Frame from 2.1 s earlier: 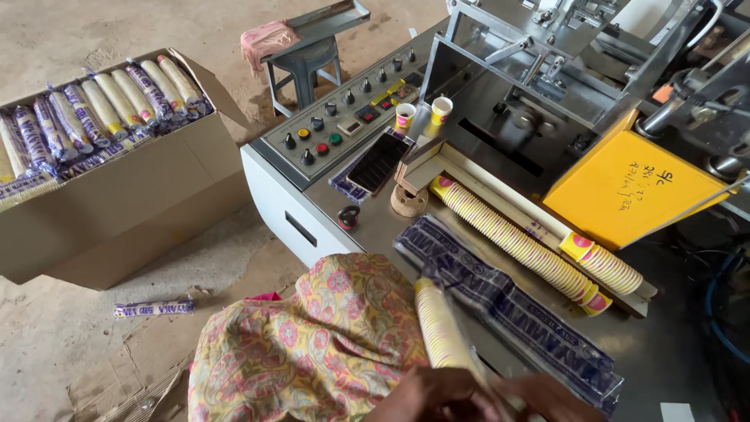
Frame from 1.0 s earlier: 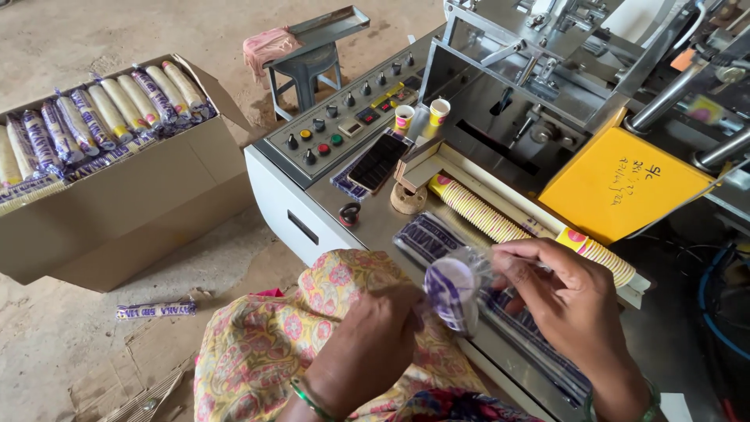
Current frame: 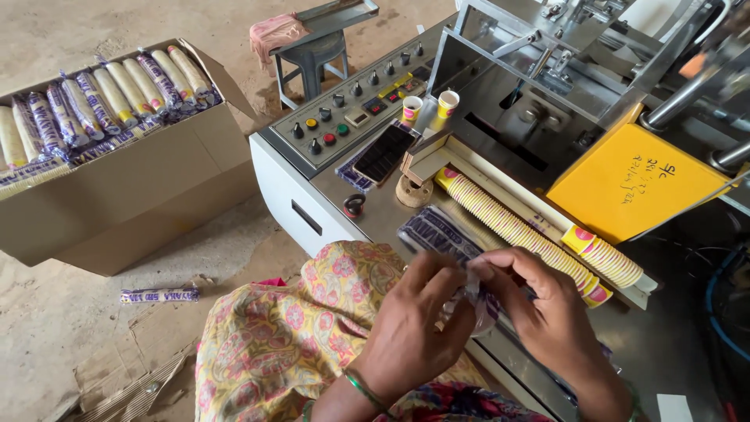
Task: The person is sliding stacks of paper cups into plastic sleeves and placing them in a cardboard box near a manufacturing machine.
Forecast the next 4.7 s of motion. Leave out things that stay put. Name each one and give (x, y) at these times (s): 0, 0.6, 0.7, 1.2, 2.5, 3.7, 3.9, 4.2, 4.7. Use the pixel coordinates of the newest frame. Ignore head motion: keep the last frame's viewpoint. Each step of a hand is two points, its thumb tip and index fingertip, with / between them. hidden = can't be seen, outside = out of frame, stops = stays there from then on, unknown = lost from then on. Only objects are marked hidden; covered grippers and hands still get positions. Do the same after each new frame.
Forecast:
sleeved pack of paper cups: (473, 305) (463, 312) (464, 312) (466, 298) (99, 295) (194, 347) stops
stack of yellow paper cups: (602, 257) (602, 257) (602, 257) (602, 257) hidden (492, 183) stops
stack of yellow paper cups: (521, 234) (521, 234) (521, 234) (521, 234) (521, 234) (521, 234) (522, 240) (525, 237) (561, 249)
left hand: (469, 315)/(467, 288) (447, 305)/(445, 300) (454, 306)/(460, 311) (439, 273)/(444, 280) (205, 274)/(157, 251) (417, 292)/(409, 275) (452, 249)/(451, 221) (472, 214)/(478, 186) (506, 228)/(521, 212)
right hand: (485, 276)/(476, 267) (474, 309)/(485, 278) (473, 302)/(480, 282) (504, 288)/(504, 272) unknown

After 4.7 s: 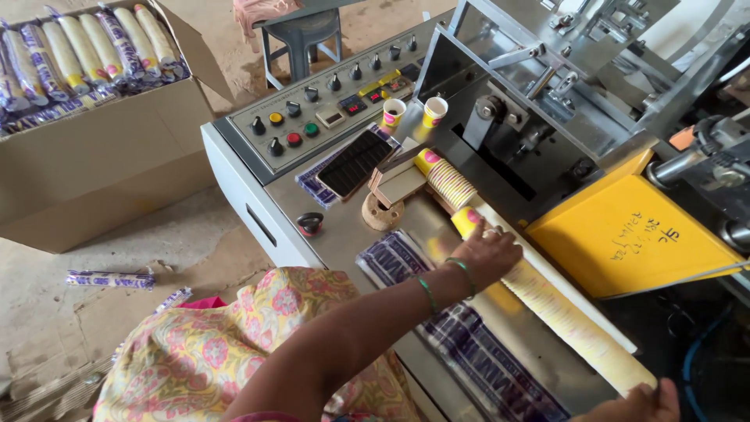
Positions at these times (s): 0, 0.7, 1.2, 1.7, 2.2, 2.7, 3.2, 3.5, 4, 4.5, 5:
stack of yellow paper cups: (445, 179) (445, 179) (445, 179) (445, 179) (445, 179) (445, 179) (445, 179) (445, 179) (445, 179) (445, 179) (484, 215)
stack of yellow paper cups: (553, 305) (547, 270) (578, 300) (608, 335) stops
purple-printed plastic sleeve: hidden hidden hidden hidden hidden hidden (466, 329) (467, 338) (481, 354) (434, 351) (435, 366)
left hand: (496, 265)/(516, 248) (428, 286)/(433, 269) (408, 276)/(407, 261) (397, 262)/(387, 252) (397, 249)/(390, 249) (401, 274)/(400, 269) (418, 267)/(398, 275) (455, 318)/(435, 317) (475, 344)/(482, 335) (406, 264)/(406, 262) (372, 247)/(374, 251)
right hand: (644, 391)/(665, 383) (559, 304)/(579, 285) (538, 282)/(558, 267) (490, 370)/(500, 362) (478, 374)/(491, 365) (482, 371)/(492, 367) (482, 371)/(492, 367) (488, 352)/(494, 343) (490, 343)/(490, 345) (427, 385)/(433, 383) (522, 265)/(545, 242)

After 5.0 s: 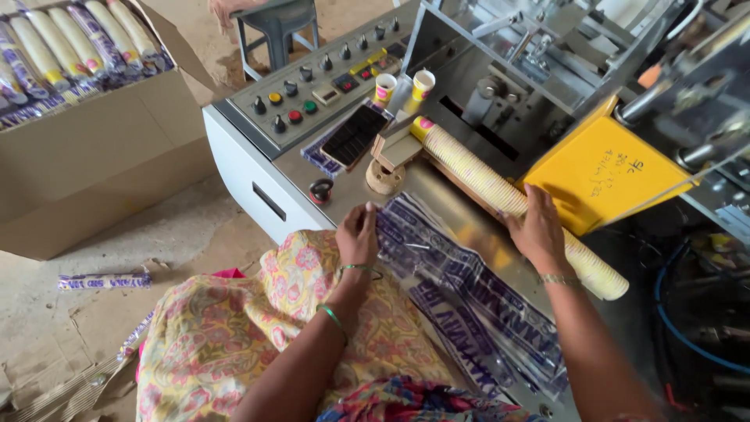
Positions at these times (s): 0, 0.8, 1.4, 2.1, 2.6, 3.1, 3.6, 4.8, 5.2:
stack of yellow paper cups: (471, 168) (456, 155) (431, 301) (410, 312) (442, 355) (443, 325) (462, 315) (478, 365) (479, 352)
purple-printed plastic sleeve: (439, 305) (429, 290) (449, 209) (413, 262) (441, 349) (434, 320) (465, 309) (473, 353) (474, 340)
left hand: (372, 205)/(373, 210) (384, 207)/(385, 212) (419, 157)/(422, 154) (409, 409)/(419, 407) (473, 333)/(468, 323) (510, 399)/(504, 391) (380, 308)/(396, 281) (464, 344)/(476, 314) (476, 323)/(465, 309)
right hand: (508, 211)/(527, 188) (452, 119)/(429, 123) (446, 278)/(437, 226) (462, 361)/(445, 320) (462, 395)/(457, 343) (482, 379)/(486, 317) (519, 328)/(517, 305) (474, 307)/(469, 298) (477, 341)/(511, 291)

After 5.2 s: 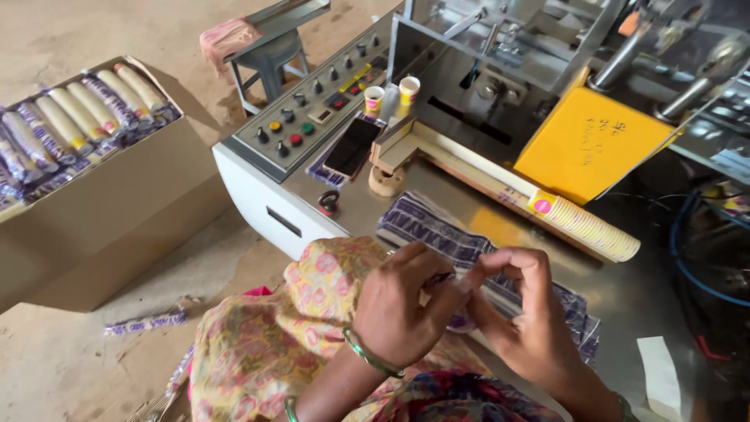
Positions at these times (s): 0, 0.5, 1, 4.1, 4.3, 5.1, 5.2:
stack of yellow paper cups: (462, 307) (468, 293) (451, 289) hidden (194, 306) stops
stack of yellow paper cups: hidden hidden hidden hidden outside (536, 198) (540, 199)
purple-printed plastic sleeve: (462, 302) (467, 291) (451, 289) hidden (194, 306) stops
left hand: (459, 286)/(449, 277) (447, 285)/(449, 283) (430, 279)/(415, 245) unknown
right hand: (466, 305)/(484, 253) (475, 290)/(485, 273) (488, 285)/(496, 285) unknown

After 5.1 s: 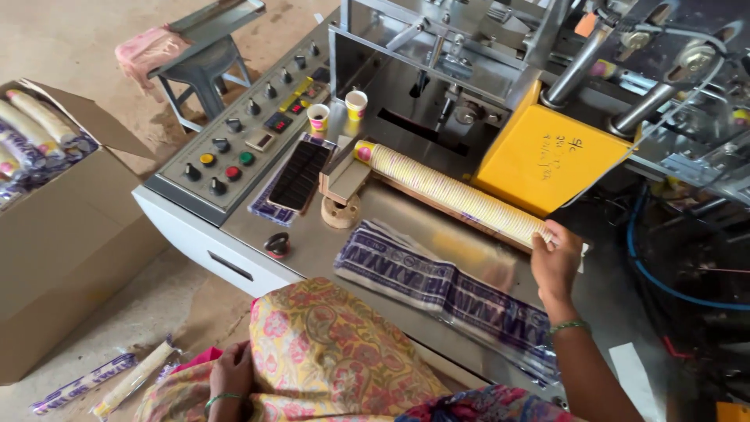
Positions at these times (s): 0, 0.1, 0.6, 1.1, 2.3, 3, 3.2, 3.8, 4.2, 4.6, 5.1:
stack of yellow paper cups: (504, 217) (508, 219) (510, 223) (534, 242) (542, 250) stops
purple-printed plastic sleeve: hidden hidden hidden hidden (458, 296) (468, 277) (461, 282) (445, 285) (446, 287) (445, 287) (442, 282)
left hand: (250, 344)/(248, 342) (251, 345)/(247, 343) (244, 348)/(241, 348) (241, 346)/(239, 344) (438, 310)/(429, 268) (415, 285)/(410, 261) (405, 282)/(392, 257) (388, 259)/(372, 254) (376, 253)/(354, 245) (382, 258)/(369, 238) (379, 243)/(377, 247)
right hand: (538, 235)/(550, 223) (527, 235)/(541, 219) (478, 226)/(490, 205) (497, 239)/(509, 221) (488, 338)/(499, 336) (539, 296)/(532, 274) (546, 302)/(540, 291) (483, 326)/(484, 315) stops

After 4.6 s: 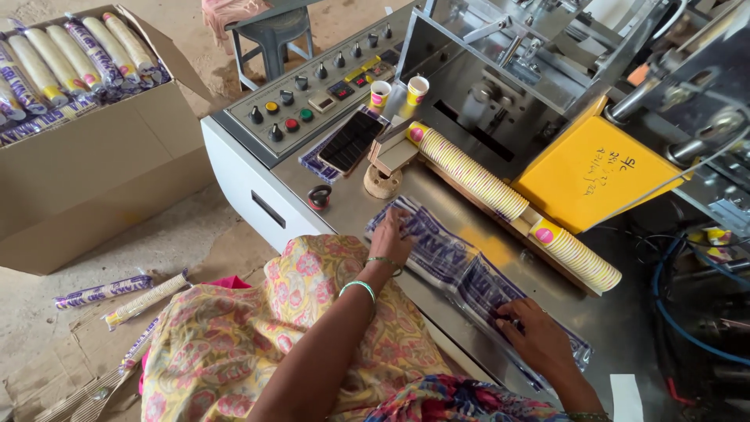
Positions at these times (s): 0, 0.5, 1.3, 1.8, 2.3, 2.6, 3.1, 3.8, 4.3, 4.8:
stack of yellow paper cups: (468, 171) (468, 171) (468, 171) (468, 171) (468, 171) (468, 171) (468, 171) (468, 171) (468, 171) (452, 181)
purple-printed plastic sleeve: (469, 277) (468, 269) (506, 295) (498, 301) (500, 295) (494, 301) (488, 297) (430, 273) (374, 265) (359, 289)
left hand: (413, 236)/(406, 215) (417, 219)/(413, 223) (481, 276)/(478, 267) (473, 295)/(468, 280) (477, 302)/(469, 299) (486, 302)/(457, 304) (479, 296)/(463, 280) (384, 225)/(390, 227) (280, 235)/(292, 231) (332, 258)/(333, 254)
right hand: (498, 323)/(501, 315) (498, 321)/(501, 313) (513, 268)/(515, 245) (497, 283)/(496, 239) (488, 287)/(486, 256) (490, 283)/(483, 267) (506, 293)/(508, 295) (474, 319)/(483, 298) (517, 232)/(526, 218) (492, 206)/(473, 195)

